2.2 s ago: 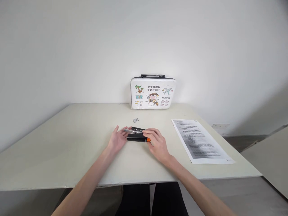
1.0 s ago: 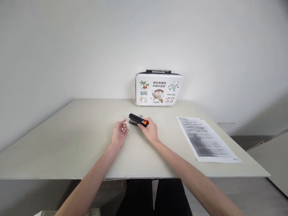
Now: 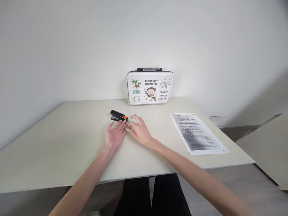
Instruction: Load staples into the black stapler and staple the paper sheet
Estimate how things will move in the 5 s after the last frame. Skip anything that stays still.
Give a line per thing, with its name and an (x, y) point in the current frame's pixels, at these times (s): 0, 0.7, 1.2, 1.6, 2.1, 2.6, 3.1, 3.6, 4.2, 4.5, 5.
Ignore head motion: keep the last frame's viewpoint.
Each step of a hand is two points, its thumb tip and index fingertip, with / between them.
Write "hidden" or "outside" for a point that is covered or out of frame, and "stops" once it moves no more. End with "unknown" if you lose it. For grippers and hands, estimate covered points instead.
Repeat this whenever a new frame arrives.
printed paper sheet: (196, 133) (196, 133) (196, 133) (196, 133) (196, 133) (196, 133) (196, 133) (196, 133) (193, 132) (184, 139) (150, 158)
left hand: (115, 123)/(119, 121) (121, 122)/(122, 122) (129, 124)/(129, 127) (133, 128)/(131, 124) (130, 130)/(129, 126) (129, 147)/(128, 136) (130, 151)/(128, 140) stops
right hand: (128, 129)/(129, 128) (211, 123)/(211, 125) (181, 140)/(178, 141) (168, 149)/(166, 152) (168, 149)/(166, 152) (169, 149)/(167, 152) (169, 148)/(167, 150) (179, 142)/(175, 141) (184, 134)/(181, 125) (175, 142)/(172, 131) (138, 157)/(137, 142)

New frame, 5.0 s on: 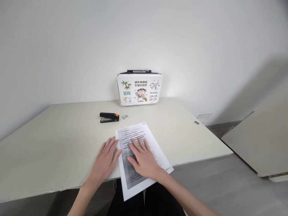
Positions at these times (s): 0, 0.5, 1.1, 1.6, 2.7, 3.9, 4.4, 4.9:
black stapler with orange button: (109, 117) (109, 117) (109, 117) (109, 117) (109, 117) (112, 115) (153, 132) (164, 143)
printed paper sheet: (140, 157) (115, 156) (112, 153) (112, 151) (111, 151) (119, 144) stops
left hand: (120, 152)/(119, 141) (106, 149)/(104, 137) (104, 146)/(101, 138) (103, 145)/(100, 137) (102, 144)/(100, 137) (110, 115)/(109, 113) (150, 132)/(149, 128) (162, 145)/(162, 139)
right hand: (128, 157)/(128, 142) (167, 142)/(164, 141) (171, 141)/(169, 143) (171, 141)/(169, 143) (171, 142)/(169, 143) (171, 141)/(168, 142) (174, 137)/(170, 138) (174, 136)/(169, 138)

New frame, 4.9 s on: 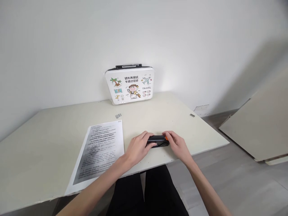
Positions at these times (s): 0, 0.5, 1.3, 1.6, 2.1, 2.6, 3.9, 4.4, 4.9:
silver staple strip: (117, 116) (117, 116) (117, 116) (118, 116) (126, 125) hidden hidden hidden hidden
left hand: (155, 143)/(155, 138) (149, 145)/(145, 145) (120, 119)/(117, 115) (118, 117)/(116, 116) (126, 125)/(128, 123) (140, 142)/(142, 140) (142, 151)/(143, 150) (150, 147)/(145, 146) (150, 148)/(145, 147)

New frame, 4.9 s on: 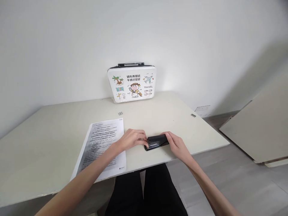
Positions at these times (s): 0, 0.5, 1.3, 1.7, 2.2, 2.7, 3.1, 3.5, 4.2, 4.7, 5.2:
printed paper sheet: (102, 147) (100, 152) (120, 180) (116, 179) (121, 183) (122, 179) (124, 179) (125, 178) (127, 180) (127, 185) (121, 177)
left hand: (151, 146)/(146, 145) (111, 119)/(106, 121) (134, 138)/(129, 141) (135, 149)/(137, 143) (146, 168)/(150, 151) (149, 171)/(151, 151) (150, 173)/(152, 153) (150, 173)/(152, 153) (150, 172)/(152, 152) (148, 172)/(151, 153) (137, 163)/(140, 146)
right hand: (167, 134)/(160, 136) (160, 140)/(159, 138) (159, 141)/(159, 139) (160, 142)/(160, 140) (156, 131)/(156, 136) (144, 130)/(144, 136) (143, 130)/(143, 135) (142, 131)/(143, 136) (145, 134)/(142, 134) (141, 135)/(140, 131) (154, 145)/(156, 141)

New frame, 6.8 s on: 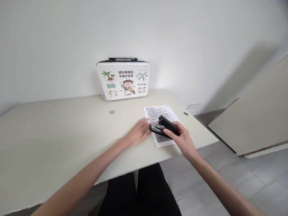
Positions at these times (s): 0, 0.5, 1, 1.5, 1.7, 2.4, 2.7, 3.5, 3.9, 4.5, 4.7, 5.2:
black stapler with orange button: (165, 128) (163, 127) (130, 138) (125, 142) (126, 142) (118, 151) (120, 150) (120, 144) (118, 137) (95, 122) (95, 120) (95, 118)
printed paper sheet: (156, 133) (167, 125) stops
silver staple strip: hidden hidden hidden hidden hidden (111, 150) (112, 148) hidden hidden (78, 157) (79, 157) (92, 149)
right hand: (165, 129)/(166, 127) (162, 129)/(165, 128) (128, 141)/(133, 137) (136, 134)/(131, 134) (136, 134)/(132, 133) (132, 152)/(121, 155) (130, 154)/(120, 160) (137, 145)/(123, 146) (124, 141)/(120, 138) (96, 125)/(98, 121) (98, 121)/(99, 117) (98, 151)/(98, 147)

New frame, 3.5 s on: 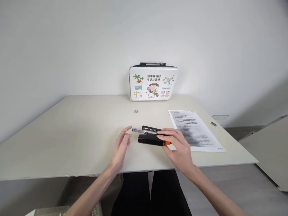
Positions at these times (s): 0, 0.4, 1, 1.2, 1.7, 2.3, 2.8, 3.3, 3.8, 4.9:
black stapler with orange button: (152, 136) (147, 131) (123, 115) (123, 114) (125, 111) stops
printed paper sheet: (194, 129) (194, 129) (194, 129) (194, 129) (194, 129) (194, 129) (194, 129) (193, 128) (193, 128) (170, 140)
silver staple strip: hidden hidden (115, 141) (116, 141) (128, 136) (206, 123) (211, 124) (216, 126) stops
left hand: (130, 134)/(133, 128) (134, 140)/(137, 129) (115, 136)/(118, 133) (114, 136)/(119, 132) (125, 130)/(131, 125) (138, 134)/(137, 132) (137, 137)/(136, 136) (138, 140)/(138, 139) stops
right hand: (166, 141)/(157, 138) (152, 135)/(151, 131) (124, 118)/(126, 114) (126, 115)/(127, 111) (128, 140)/(128, 137) (206, 125)/(205, 126) (208, 126)/(206, 124) (185, 132)/(182, 125) (182, 129)/(183, 121) (158, 142)/(159, 130)

